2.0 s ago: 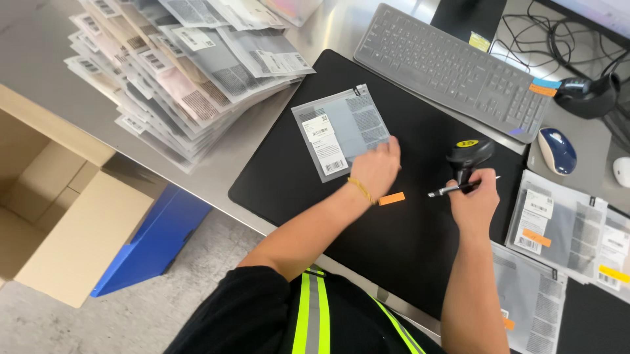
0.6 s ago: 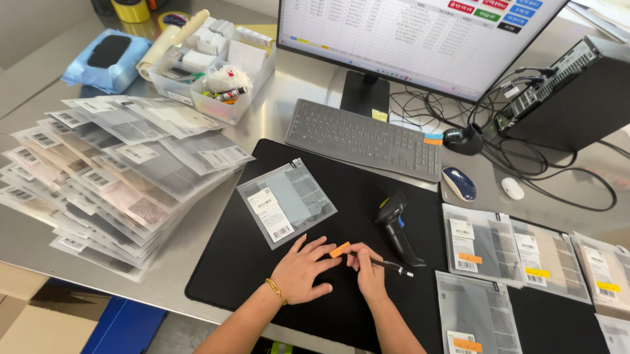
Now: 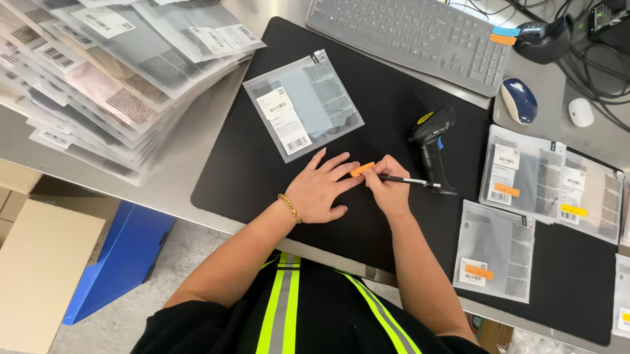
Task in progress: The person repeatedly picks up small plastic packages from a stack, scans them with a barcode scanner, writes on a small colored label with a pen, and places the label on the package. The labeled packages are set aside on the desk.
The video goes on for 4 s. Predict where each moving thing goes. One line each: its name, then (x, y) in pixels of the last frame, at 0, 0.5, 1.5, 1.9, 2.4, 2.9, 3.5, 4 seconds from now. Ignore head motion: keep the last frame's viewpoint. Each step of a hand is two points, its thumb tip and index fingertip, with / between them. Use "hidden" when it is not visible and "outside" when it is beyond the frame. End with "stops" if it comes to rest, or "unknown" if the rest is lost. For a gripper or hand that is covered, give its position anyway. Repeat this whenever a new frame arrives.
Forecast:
black pen: (406, 180) (404, 183) (415, 181) (403, 182) (401, 177) (408, 179) (408, 178) (399, 192)
right hand: (368, 171)/(375, 178) (367, 173)/(373, 179) (383, 158)/(387, 165) (370, 170)/(372, 169) (372, 170)/(378, 173) (372, 170)/(377, 173) (377, 168)/(383, 170) (386, 164)/(377, 163)

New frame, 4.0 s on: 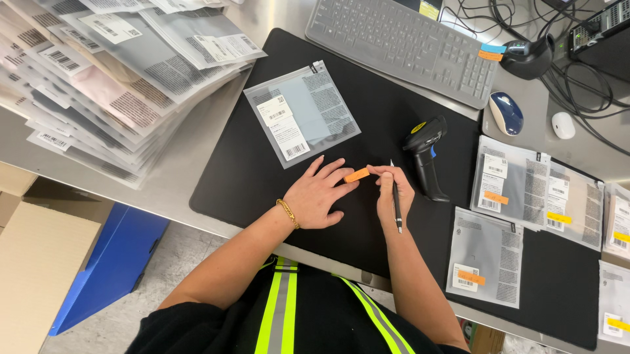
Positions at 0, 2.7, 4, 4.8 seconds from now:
black barcode scanner: (424, 153) (424, 153) (371, 149) (430, 152)
black pen: (396, 198) (498, 156) (392, 172) (400, 186)
plastic package with cream item: hidden outside (292, 104) (298, 109)
left hand: (339, 215)/(356, 184) (201, 24)/(170, 5) (268, 150)/(269, 133) (340, 209)/(356, 181)
right hand: (384, 170)/(375, 169) (485, 141)/(507, 145) (370, 163)/(390, 155) (369, 172)/(358, 176)

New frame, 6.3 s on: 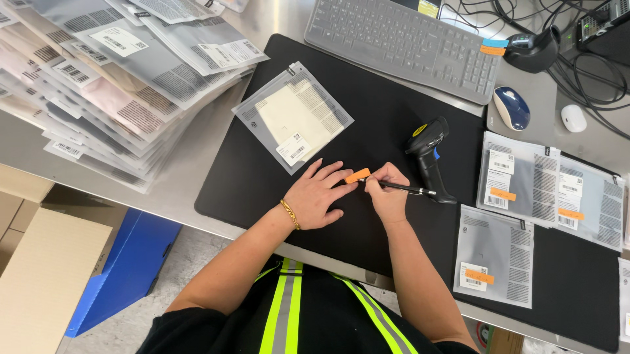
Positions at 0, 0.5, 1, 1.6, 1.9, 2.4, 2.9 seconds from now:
black pen: (402, 187) (403, 186) (403, 184) (409, 187) (398, 202) (362, 205) (339, 154)
small orange sticky label: (357, 176) (357, 176) (357, 176) (357, 176) (357, 176) (357, 172) (283, 163)
left hand: (339, 214)/(355, 185) (339, 216)/(355, 186) (339, 216)/(355, 186) (338, 216)/(354, 186) (337, 216)/(352, 187) (340, 210)/(352, 179) (321, 231)/(337, 196)
right hand: (370, 176)/(374, 182) (372, 175)/(376, 181) (372, 175)/(376, 181) (382, 172)/(384, 176) (382, 174)/(375, 168) (352, 178)/(356, 181) (310, 142)/(323, 135)

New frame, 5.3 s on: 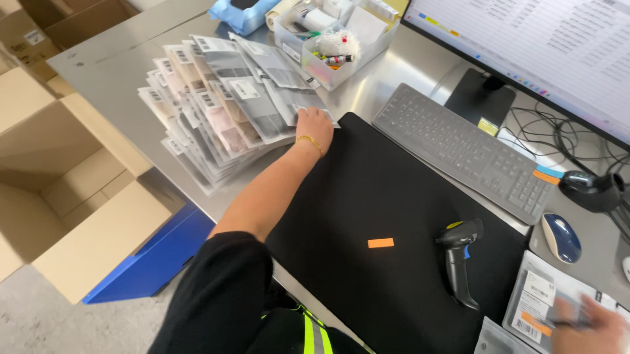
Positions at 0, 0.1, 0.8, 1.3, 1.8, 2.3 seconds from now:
black barcode scanner: (458, 256) (458, 256) (439, 241) (380, 244) (463, 259) (471, 263)
black pen: hidden (514, 299) (440, 268) (404, 264) (457, 276) (423, 279)
plastic package with black item and long label: (300, 104) (308, 108) (349, 193) (354, 190) stops
left hand: (324, 129)/(323, 118) (330, 127)/(329, 124) (315, 214)/(319, 210) (339, 263)/(353, 254) (364, 278)/(382, 261) (366, 272)/(386, 256)

